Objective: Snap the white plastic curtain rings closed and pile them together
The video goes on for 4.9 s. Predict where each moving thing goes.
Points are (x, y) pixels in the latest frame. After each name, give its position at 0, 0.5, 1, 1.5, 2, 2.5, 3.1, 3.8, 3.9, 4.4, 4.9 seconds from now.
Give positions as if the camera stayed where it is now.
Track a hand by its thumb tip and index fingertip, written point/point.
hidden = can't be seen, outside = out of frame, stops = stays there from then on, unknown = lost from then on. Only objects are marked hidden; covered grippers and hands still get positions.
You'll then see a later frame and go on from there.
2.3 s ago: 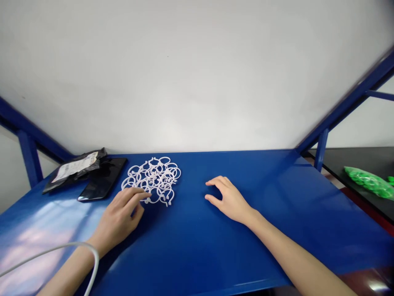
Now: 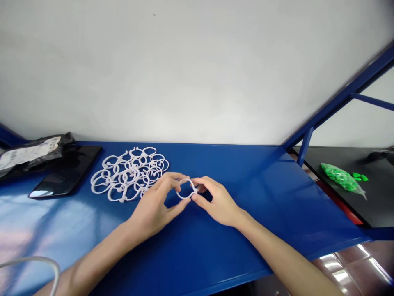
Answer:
white plastic curtain ring: (185, 188) (196, 199) (191, 194) (192, 196) (192, 199) (211, 178) (232, 172) stops
white plastic curtain ring: hidden hidden hidden hidden hidden hidden (176, 180) (193, 197) (193, 197) (193, 201) (221, 169)
left hand: (186, 194)/(179, 193) (191, 199)/(193, 197) (189, 190)/(193, 190) (189, 195)/(191, 196) (191, 201)/(193, 203) (172, 180)/(173, 171) (175, 188)/(181, 189) (191, 198)/(192, 197) (190, 199)/(193, 199) (190, 203)/(196, 205) (166, 176)/(163, 172)
right hand: (193, 195)/(188, 184) (192, 197)/(193, 199) (196, 193)/(191, 187) (194, 194)/(195, 191) (196, 201)/(191, 203) (208, 182)/(208, 183) (198, 193)/(195, 178) (194, 198)/(193, 197) (194, 199)/(193, 199) (196, 202)/(195, 210) (218, 171)/(220, 173)

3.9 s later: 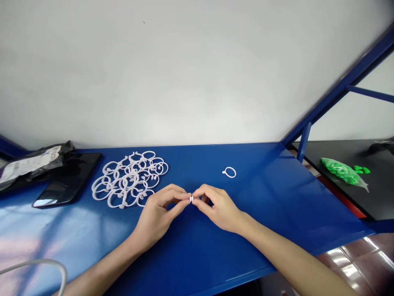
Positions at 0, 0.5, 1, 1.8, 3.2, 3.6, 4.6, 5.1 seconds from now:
white plastic curtain ring: (191, 199) (191, 202) (219, 169) stops
white plastic curtain ring: hidden hidden hidden (189, 200) (191, 207) (190, 200) (229, 169) (229, 169)
white plastic curtain ring: hidden hidden hidden hidden hidden hidden (178, 192) (188, 201)
left hand: (189, 200)/(192, 201) (189, 204)/(195, 207) (164, 179)/(162, 175) (184, 206)/(188, 210) (183, 207)/(193, 212) (182, 200)/(188, 199) (176, 193)/(182, 188) (184, 200)/(186, 199)
right hand: (193, 201)/(192, 201) (195, 204)/(195, 211) (216, 171)/(218, 173) (189, 210)/(191, 211) (195, 207)/(193, 216) (193, 201)/(194, 204) (190, 202)/(186, 186) (191, 199)/(189, 201)

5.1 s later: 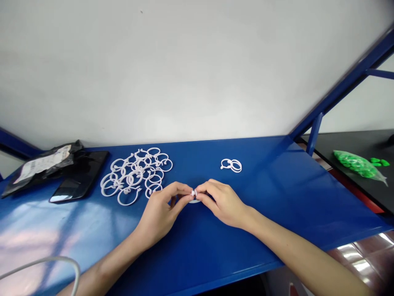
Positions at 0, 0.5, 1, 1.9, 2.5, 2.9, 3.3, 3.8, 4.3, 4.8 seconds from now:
white plastic curtain ring: (194, 196) (195, 204) (209, 174) (231, 161) stops
white plastic curtain ring: hidden hidden hidden (195, 194) (195, 185) (198, 196) (192, 188) (196, 196) (194, 203) (194, 208)
left hand: (190, 195)/(191, 194) (188, 201)/(193, 209) (175, 181)/(170, 172) (191, 203)/(198, 198) (182, 196)/(192, 194) (198, 207)/(195, 203) (186, 191)/(188, 195) (190, 197)/(192, 195) (191, 199)/(191, 203) (185, 204)/(190, 215)
right hand: (197, 194)/(195, 196) (196, 205)/(200, 210) (207, 177)/(208, 179) (198, 196)/(191, 187) (200, 193)/(195, 195) (197, 196)/(198, 202) (199, 196)/(198, 189) (198, 194)/(195, 195) (196, 199)/(193, 202) (196, 206)/(196, 210)

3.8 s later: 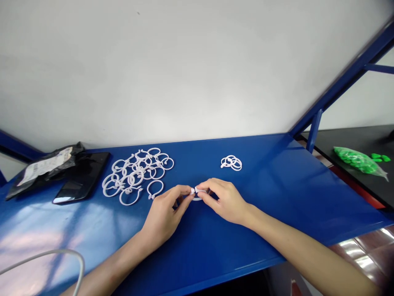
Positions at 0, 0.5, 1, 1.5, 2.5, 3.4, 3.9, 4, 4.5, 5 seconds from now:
white plastic curtain ring: (196, 194) (195, 202) (196, 207) (203, 186) (224, 174) stops
white plastic curtain ring: hidden hidden hidden hidden (199, 194) (194, 199) (197, 206) (197, 205) (223, 161) (218, 162)
white plastic curtain ring: hidden hidden hidden hidden (167, 163) (167, 163) (167, 163) (167, 163) (168, 163) (181, 175)
left hand: (191, 195)/(193, 193) (192, 197)/(192, 202) (186, 202)/(191, 213) (181, 184)/(179, 178) (195, 209)/(200, 212) (192, 195)/(194, 199) (192, 200)/(193, 210) (191, 200)/(194, 210) (165, 172)/(171, 162) (177, 183)/(182, 182)
right hand: (199, 192)/(196, 193) (197, 197)/(194, 200) (197, 204)/(197, 209) (201, 186)/(203, 188) (196, 189)/(198, 198) (196, 199)/(197, 204) (197, 207)/(198, 210) (198, 205)/(198, 209) (222, 166)/(222, 167) (203, 184)/(199, 172)

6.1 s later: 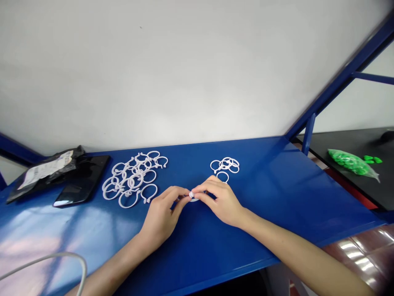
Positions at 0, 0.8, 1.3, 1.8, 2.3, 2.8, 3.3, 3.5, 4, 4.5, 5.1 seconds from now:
white plastic curtain ring: (193, 196) (192, 201) (214, 169) (216, 168) (215, 169) (214, 169) (214, 170) stops
left hand: (189, 195)/(191, 197) (187, 199)/(191, 206) (107, 168)/(78, 163) (101, 176)/(69, 171) (93, 190)/(68, 192) (94, 191)/(72, 193) (95, 189)/(69, 179) (96, 190)/(73, 183) (96, 189)/(80, 185) (95, 189)/(69, 182) (95, 189)/(67, 185)
right hand: (195, 193)/(191, 195) (193, 201)/(192, 206) (213, 170)/(210, 170) (215, 168)/(212, 169) (215, 168)/(212, 169) (213, 169)/(211, 170) (213, 170)/(211, 171) stops

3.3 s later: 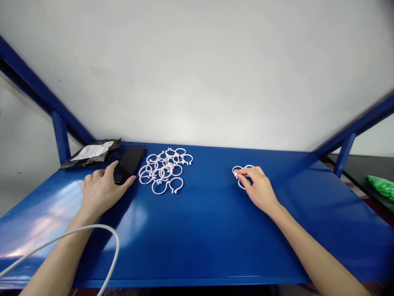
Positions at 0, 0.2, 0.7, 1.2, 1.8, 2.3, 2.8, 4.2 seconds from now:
white plastic curtain ring: (177, 184) (177, 184) (177, 184) (177, 184) (177, 184) (177, 184) (177, 184) (214, 193)
left hand: (134, 173)/(115, 161) (134, 174)/(117, 165) (134, 173)/(121, 168) (134, 173)/(115, 163) (133, 173)/(112, 166) (133, 174)/(114, 165) (133, 174)/(113, 165) (218, 186)/(222, 188)
right hand: (238, 174)/(235, 175) (238, 174)/(235, 175) (237, 175)/(234, 176) (237, 176)/(234, 176) (236, 176)/(233, 176) (236, 176)/(233, 177) (236, 178)/(232, 178) (223, 196)/(221, 190)

